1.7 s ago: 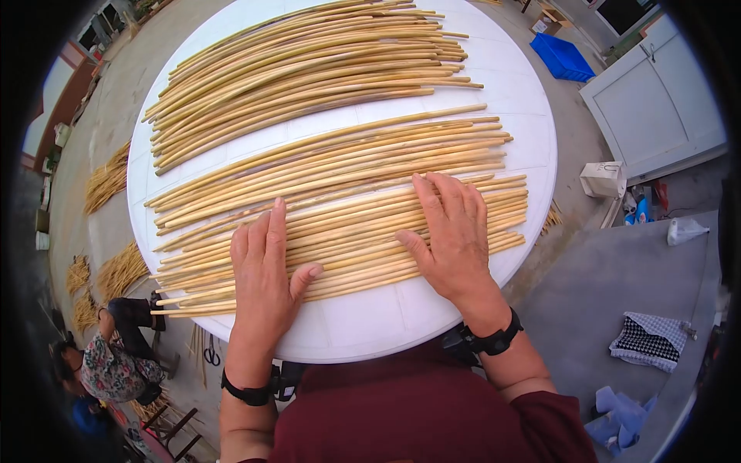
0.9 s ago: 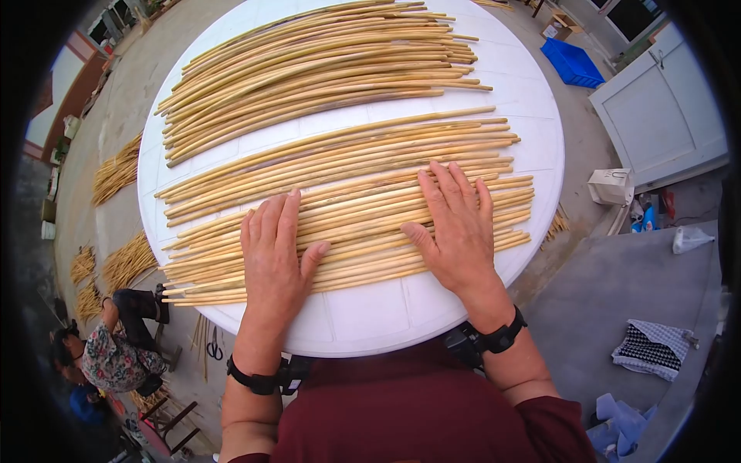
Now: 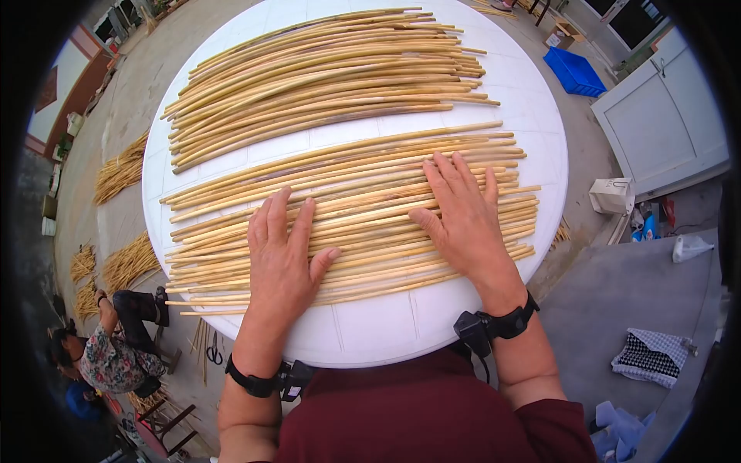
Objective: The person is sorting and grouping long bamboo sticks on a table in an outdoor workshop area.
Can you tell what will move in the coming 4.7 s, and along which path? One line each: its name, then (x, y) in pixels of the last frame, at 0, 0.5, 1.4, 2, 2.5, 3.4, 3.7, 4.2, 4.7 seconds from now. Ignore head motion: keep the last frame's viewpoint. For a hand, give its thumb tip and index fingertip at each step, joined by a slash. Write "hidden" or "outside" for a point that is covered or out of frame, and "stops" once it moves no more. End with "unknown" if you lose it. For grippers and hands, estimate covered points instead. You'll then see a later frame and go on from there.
large bundle of bamboo sticks: (359, 214) (360, 209) (361, 208) (358, 219) (345, 236) (318, 236) (319, 224) (328, 222) (327, 232)
left hand: (333, 248)/(306, 199) (335, 243)/(306, 197) (346, 205)/(321, 158) (390, 328)/(370, 255) (347, 311)/(307, 254) (333, 273)/(281, 214) (323, 245)/(275, 188) (323, 240)/(276, 183) (324, 264)/(279, 215)
right hand: (412, 211)/(432, 164) (402, 195)/(423, 148) (408, 196)/(426, 149) (402, 198)/(422, 151) (405, 200)/(422, 157) (411, 198)/(413, 156) stops

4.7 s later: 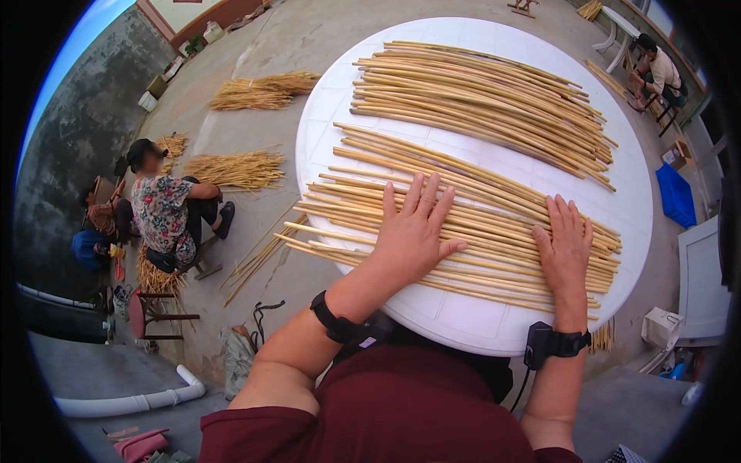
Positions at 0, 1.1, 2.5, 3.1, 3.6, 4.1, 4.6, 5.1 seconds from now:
large bundle of bamboo sticks: (472, 222) (468, 217) (487, 226) (490, 227) (489, 227) (490, 225) (480, 240) (483, 252)
left hand: (462, 243)/(448, 189) (460, 274)/(461, 211) (459, 269)/(469, 209) (454, 234)/(483, 192) (455, 217)/(472, 192) (467, 237)/(478, 181) (442, 285)/(471, 200) (451, 282)/(465, 221)
right hand: (537, 229)/(552, 200) (541, 225)/(553, 199) (536, 227)/(553, 201) (525, 252)/(538, 219) (531, 253)/(533, 228) (526, 245)/(531, 210) (501, 277)/(522, 214) (539, 280)/(547, 266)

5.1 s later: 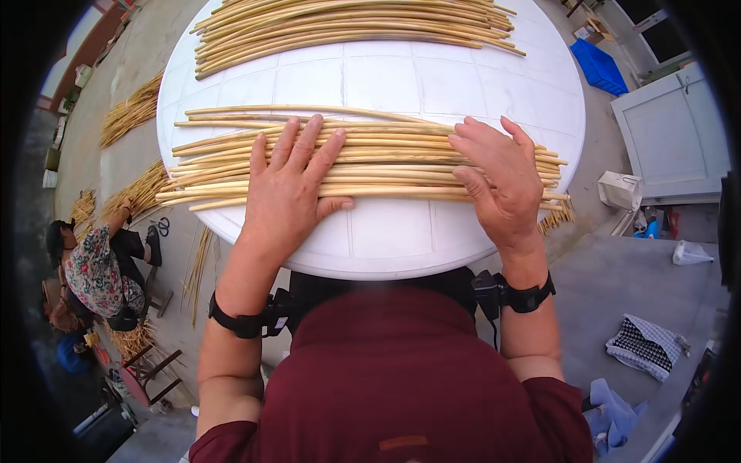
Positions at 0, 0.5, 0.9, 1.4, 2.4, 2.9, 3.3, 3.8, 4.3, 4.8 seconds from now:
large bundle of bamboo sticks: (370, 157) (379, 138) (376, 138) (376, 138) (376, 138) (376, 138) (376, 138) (376, 138) (360, 138) (346, 134)
small bunch of thin bamboo sticks: hidden hidden (374, 199) (374, 199) (374, 199) (382, 202) (434, 85) (322, 232) (319, 241) (302, 236)
left hand: (351, 206)/(337, 130) (342, 183)/(351, 130) (352, 244)/(366, 230) (313, 212)/(316, 197) (317, 226)/(326, 211) (345, 245)/(366, 230) (343, 205)/(355, 190) (309, 226)/(337, 224) (318, 239)/(340, 235) (312, 230)/(336, 229)
right hand: (453, 165)/(455, 144) (468, 206)/(474, 193) (471, 196)/(476, 186) (469, 213)/(472, 208) (479, 225)/(483, 219) (482, 205)/(490, 204) (537, 203)/(542, 197) (445, 218)/(449, 175) (386, 147)/(388, 95) (384, 158)/(384, 103)

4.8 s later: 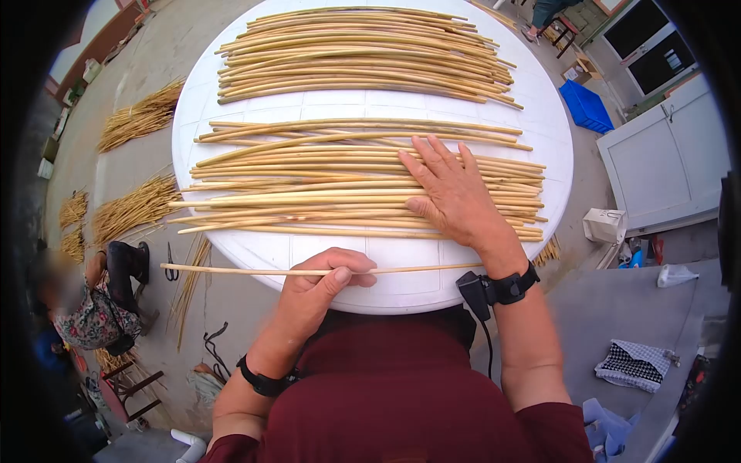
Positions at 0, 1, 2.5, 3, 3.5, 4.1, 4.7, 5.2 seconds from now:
large bundle of bamboo sticks: (368, 179) (356, 175) (368, 160) stops
small bunch of thin bamboo sticks: (336, 272) (312, 268) (286, 258) (288, 261) (299, 325) (331, 312) (321, 294) (324, 292)
left hand: (345, 267)/(363, 267) (344, 277)/(361, 280) (336, 259)/(358, 261) (327, 249)/(352, 226) (303, 290)/(322, 284) (332, 299)/(343, 292) (338, 308)/(344, 308) (339, 302)/(345, 301)
right hand: (403, 205)/(405, 154) (394, 257)/(392, 194) (416, 195)/(416, 199) (420, 221)/(415, 219) (493, 320)/(500, 300) (521, 292)/(512, 269) (426, 282)/(439, 223) (458, 236)/(457, 223)

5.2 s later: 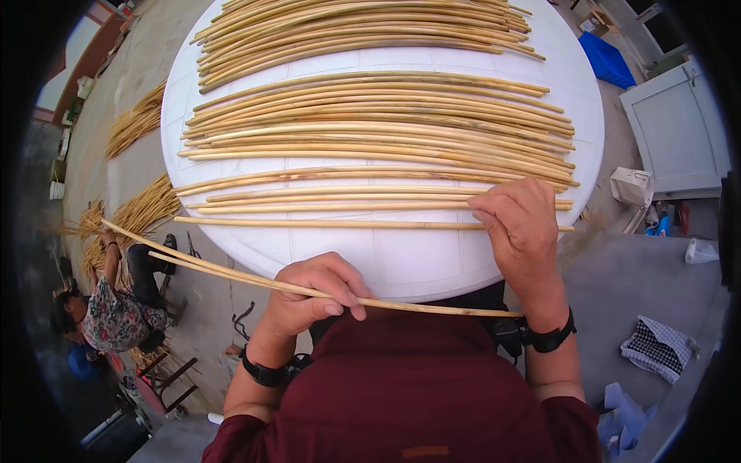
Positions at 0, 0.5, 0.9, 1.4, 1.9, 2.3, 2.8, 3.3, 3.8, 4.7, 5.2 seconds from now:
large bundle of bamboo sticks: (377, 133) (377, 133) (377, 133) (377, 133) (367, 141) (367, 143) (367, 143) (368, 146) (370, 147) stops
small bunch of thin bamboo sticks: (324, 295) (318, 266) (325, 270) (327, 286) (314, 288) (316, 286) (319, 284) (316, 285) (312, 281) (304, 255) (325, 249)
left hand: (340, 309)/(349, 305) (332, 267)/(350, 256) (333, 277)/(338, 240) (336, 294)/(352, 284) (342, 298)/(358, 291) (342, 298)/(358, 289) (344, 296)/(359, 288) (342, 296)/(358, 290) (338, 293)/(355, 288) (322, 251)/(345, 239) (319, 247)/(336, 217)
right hand: (480, 219)/(478, 203) (461, 195)/(465, 192) (448, 267)/(453, 264) (417, 233)/(441, 162) (414, 228)/(437, 157) (425, 228)/(436, 170) (425, 220)/(431, 168) (416, 195)/(431, 135) unknown

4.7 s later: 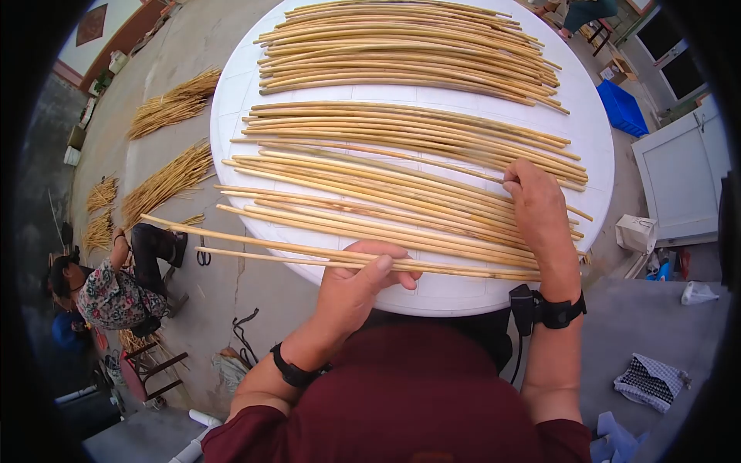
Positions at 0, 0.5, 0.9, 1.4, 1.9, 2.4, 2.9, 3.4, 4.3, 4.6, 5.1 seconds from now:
small bunch of thin bamboo sticks: (365, 260) (382, 258) (385, 267) (390, 288) (383, 282) (388, 280) (401, 297) (405, 300) (429, 274) (439, 270) (453, 272)
left hand: (384, 259)/(403, 252) (381, 255)/(395, 232) (378, 264)/(391, 253) (402, 287)/(413, 280) (402, 286)/(410, 279) (402, 285)/(411, 277) (395, 303)/(406, 288) (394, 368)/(395, 352) (409, 283)/(425, 266) (382, 241)/(393, 226) (384, 245)/(393, 235)
right hand: (509, 185)/(514, 184) (479, 266)/(480, 263) (469, 299)/(472, 289) (480, 220)/(503, 166) (515, 201)/(507, 179) (514, 190)/(499, 169) (472, 314)/(470, 294) (498, 295)/(494, 291) (531, 269)/(525, 254) (491, 282)/(488, 267) (502, 280)/(498, 274)

